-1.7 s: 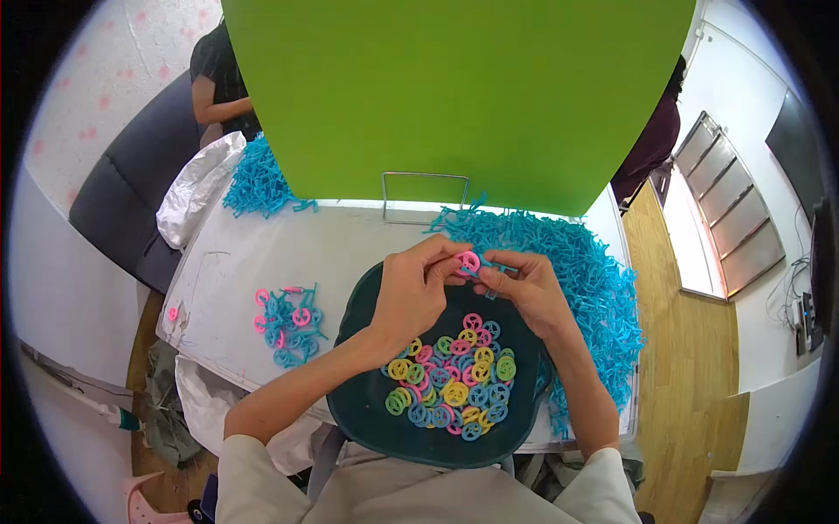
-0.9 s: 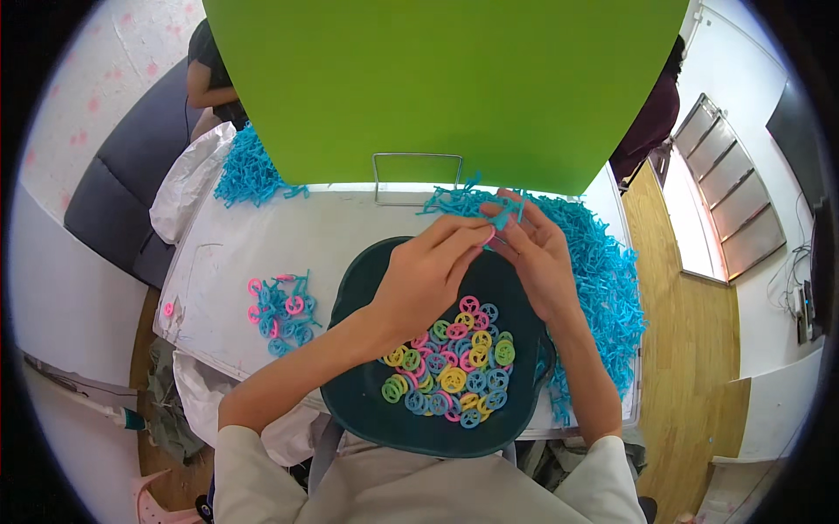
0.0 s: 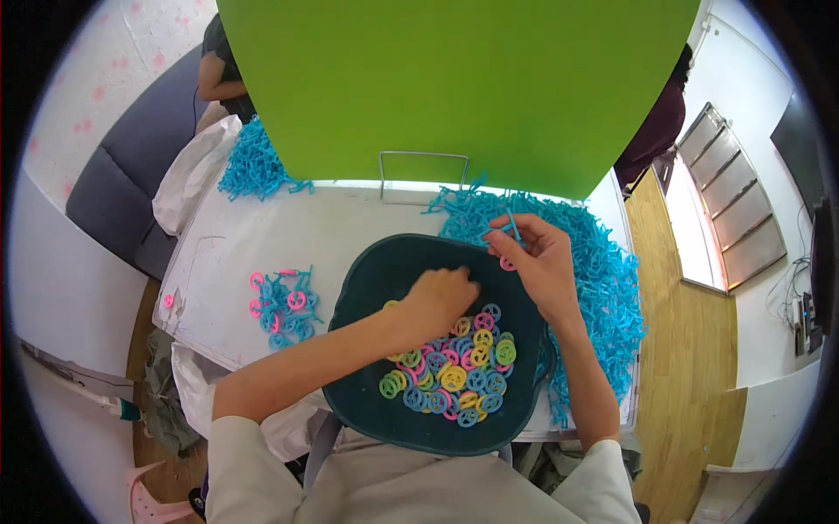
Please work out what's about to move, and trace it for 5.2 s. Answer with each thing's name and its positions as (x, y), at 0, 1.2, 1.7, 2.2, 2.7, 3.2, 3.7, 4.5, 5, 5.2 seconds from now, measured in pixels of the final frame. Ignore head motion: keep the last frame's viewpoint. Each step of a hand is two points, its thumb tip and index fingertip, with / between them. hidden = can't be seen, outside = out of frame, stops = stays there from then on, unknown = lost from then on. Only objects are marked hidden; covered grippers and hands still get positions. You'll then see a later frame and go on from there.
blue plastic toy bicycle frame: (510, 232) (500, 239) (496, 240) (489, 248) (444, 242) (318, 275) (319, 266) (321, 254) stops
pink plastic wheel: (509, 262) (500, 277) (495, 272) (482, 262) (443, 266) (329, 296) (327, 286) (325, 273) stops
pink plastic wheel: hidden (472, 234) (475, 229) (467, 236) (429, 222) (316, 242) (311, 247) (304, 253) stops
yellow plastic wheel: hidden hidden hidden hidden (407, 310) (407, 310) (407, 310) (478, 232) (471, 236) (465, 233)
left hand: (453, 306)/(466, 294) (473, 231)/(471, 226) (471, 226)/(478, 217) (463, 231)/(472, 225) (424, 208)/(439, 206) (316, 235)/(319, 230) (322, 248)/(330, 232) (481, 234)/(479, 231) (475, 235)/(471, 228) (472, 231)/(468, 220)
right hand: (493, 236)/(492, 222) (487, 242)/(485, 231) (492, 235)/(490, 230) (483, 247)/(488, 233) (506, 252)/(498, 229) (551, 274)/(544, 253) (558, 226)/(558, 218) (516, 228)/(510, 211) (493, 242)/(494, 214) (490, 244)/(490, 228)

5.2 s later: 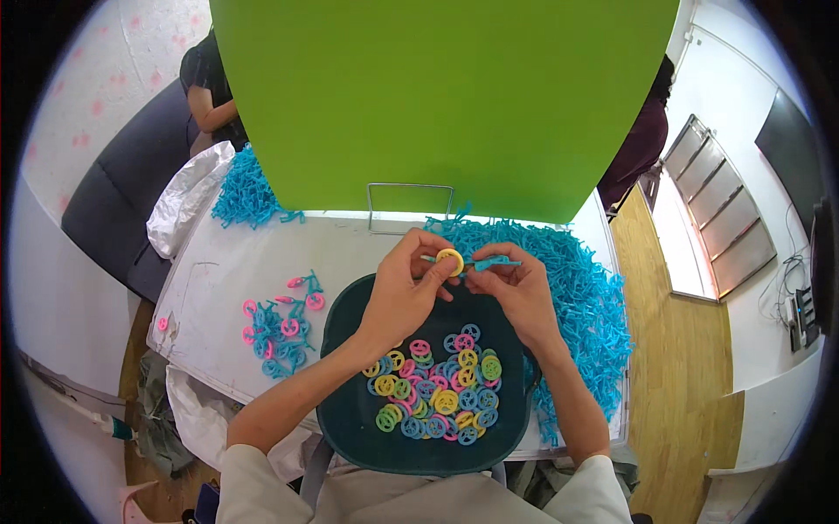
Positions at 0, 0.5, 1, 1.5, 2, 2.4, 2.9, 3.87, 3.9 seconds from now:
blue plastic toy bicycle frame: (488, 263) (467, 277) (478, 277) (480, 265) (480, 260) (474, 264) (497, 283) (496, 265) (495, 265)
yellow plastic wheel: (448, 262) (441, 267) (445, 272) (464, 268) (457, 268) (446, 263) (456, 270) (499, 296) (500, 297)
left hand: (455, 260)/(451, 249) (447, 263)/(442, 259) (448, 266)/(444, 268) (450, 267)/(464, 252) (451, 265)/(460, 258) (439, 257)/(444, 250) (450, 278)/(450, 258) (399, 331)/(407, 317) (403, 327)/(409, 313)
right hand: (473, 272)/(473, 256) (473, 280)/(469, 258) (470, 284)/(471, 273) (483, 266)/(474, 268) (479, 264)/(478, 265) (472, 272)/(476, 280) (491, 281)/(485, 267) (482, 264)/(477, 252) (480, 264)/(477, 251)

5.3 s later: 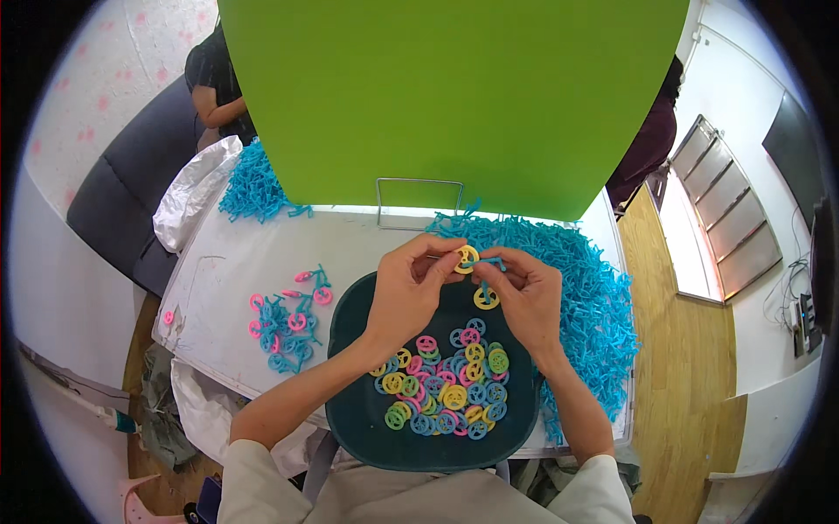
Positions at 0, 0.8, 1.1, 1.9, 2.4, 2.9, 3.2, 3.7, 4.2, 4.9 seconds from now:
blue plastic toy bicycle frame: (486, 269) (483, 269) (393, 263) (288, 329) stops
yellow plastic wheel: (486, 297) (483, 291) (400, 290) (284, 346) stops
yellow plastic wheel: (465, 259) (462, 264) (377, 246) (283, 314) stops
pink plastic wheel: (426, 345) (426, 345) (426, 345) (443, 294) (453, 263) (453, 250) (459, 254) (455, 262) (468, 264) (469, 267)
left hand: (456, 255)/(464, 243) (454, 258)/(460, 250) (368, 229)/(377, 229) (425, 339)/(435, 327) (458, 265)/(457, 261) (457, 247)/(462, 243) (463, 251)/(473, 252) (455, 255)/(469, 249) (456, 262)/(479, 244) (447, 267)/(472, 250)
right hand: (480, 269)/(480, 255) (477, 271)/(476, 255) (524, 253)/(518, 228) (508, 270)/(506, 260) (523, 241)/(520, 238) (490, 270)/(486, 250) (492, 272)/(488, 258) (494, 280)/(483, 267) (488, 269)/(485, 264) (489, 267)/(478, 265)

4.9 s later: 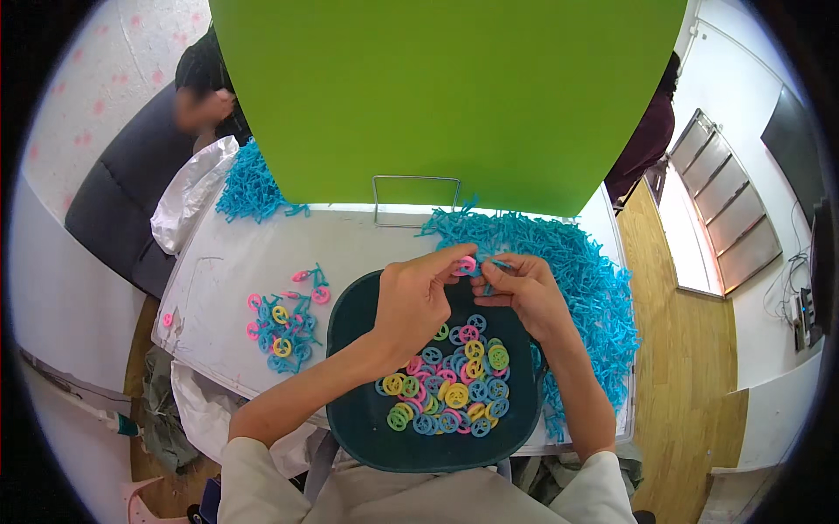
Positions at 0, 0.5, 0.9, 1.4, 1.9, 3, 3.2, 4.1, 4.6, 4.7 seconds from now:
blue plastic toy bicycle frame: (485, 266) (491, 247) (516, 236) (506, 267) (494, 274) (492, 255) (492, 253) (477, 268) (482, 274) (482, 274)
pink plastic wheel: (465, 265) (465, 253) (511, 264) (515, 301) (505, 305) (501, 280) (496, 282) (475, 294) (477, 304) (477, 304)
pink plastic wheel: (469, 334) (469, 334) (469, 334) (463, 279) (472, 276) (465, 265) (458, 257) (459, 257) (466, 256) (466, 256)
left hand: (443, 265)/(469, 247) (452, 258)/(469, 238) (468, 274)/(476, 253) (459, 272)/(460, 267) (478, 280)/(476, 271) (464, 272)/(467, 259) (459, 256)/(459, 247) stops
right hand: (486, 264)/(475, 263) (486, 257)/(489, 232) (524, 237)/(514, 220) (505, 245)/(489, 240) (494, 246)/(479, 247) (490, 252)/(483, 246) (483, 259)/(478, 247) (475, 271)/(478, 254) stops

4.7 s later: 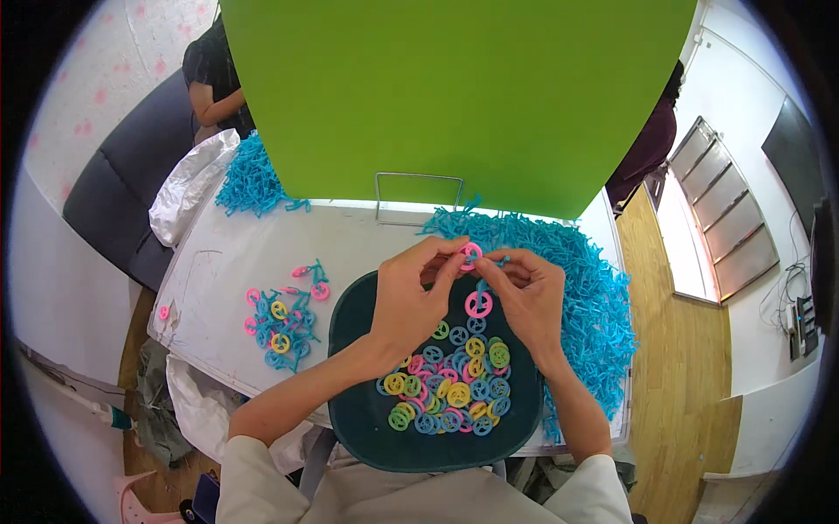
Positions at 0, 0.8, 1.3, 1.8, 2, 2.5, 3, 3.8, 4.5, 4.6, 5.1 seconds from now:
blue plastic toy bicycle frame: (485, 274) (275, 288) hidden hidden hidden hidden hidden hidden hidden hidden hidden
pink plastic wheel: (480, 304) (329, 314) (263, 315) stops
pink plastic wheel: (469, 255) (278, 269) (292, 303) stops
blue plastic toy bicycle frame: hidden hidden hidden hidden (526, 246) (514, 252) (490, 283) (486, 263) (480, 274) stops
left hand: (460, 256)/(467, 246) (275, 261)/(282, 261) (417, 308)/(425, 295) (471, 357)/(480, 335) (471, 369)/(480, 351) (475, 354)/(478, 341) (463, 268)/(469, 263) (453, 260)/(458, 261) (453, 271)/(449, 269) (454, 272)/(450, 271) (459, 274)/(451, 269)
right hand: (482, 265)/(485, 259) (543, 260)/(538, 248) (530, 272)/(529, 260) (531, 253)/(530, 248) (534, 236)/(527, 235) (531, 226)/(518, 220) (494, 251)/(476, 255) (477, 274)/(476, 247) (468, 285)/(470, 274) stops

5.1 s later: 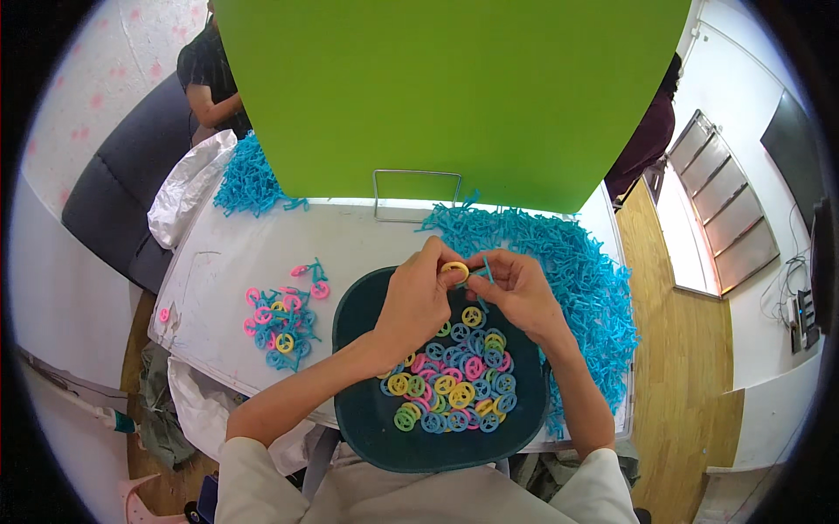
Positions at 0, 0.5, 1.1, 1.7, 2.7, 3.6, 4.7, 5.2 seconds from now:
yellow plastic wheel: (454, 272) (455, 256) (462, 255) (460, 253) (490, 227) (478, 241) (495, 284) (500, 290)
yellow plastic wheel: (472, 316) (472, 316) (472, 316) (472, 316) (474, 320) (452, 253) (463, 260) (470, 264)
left hand: (459, 269)/(451, 265) (449, 257)/(461, 246) (456, 255)/(465, 243) (451, 251)/(461, 244) (458, 324)/(481, 305) (454, 251)/(454, 249) (449, 262)/(468, 245) (456, 264)/(473, 243)
right hand: (468, 280)/(466, 267) (474, 268)/(477, 253) (478, 261)/(479, 260) (477, 263)/(481, 250) (505, 254)/(507, 241) (493, 249)/(494, 245) (478, 272)/(484, 261) (489, 256)/(481, 255)

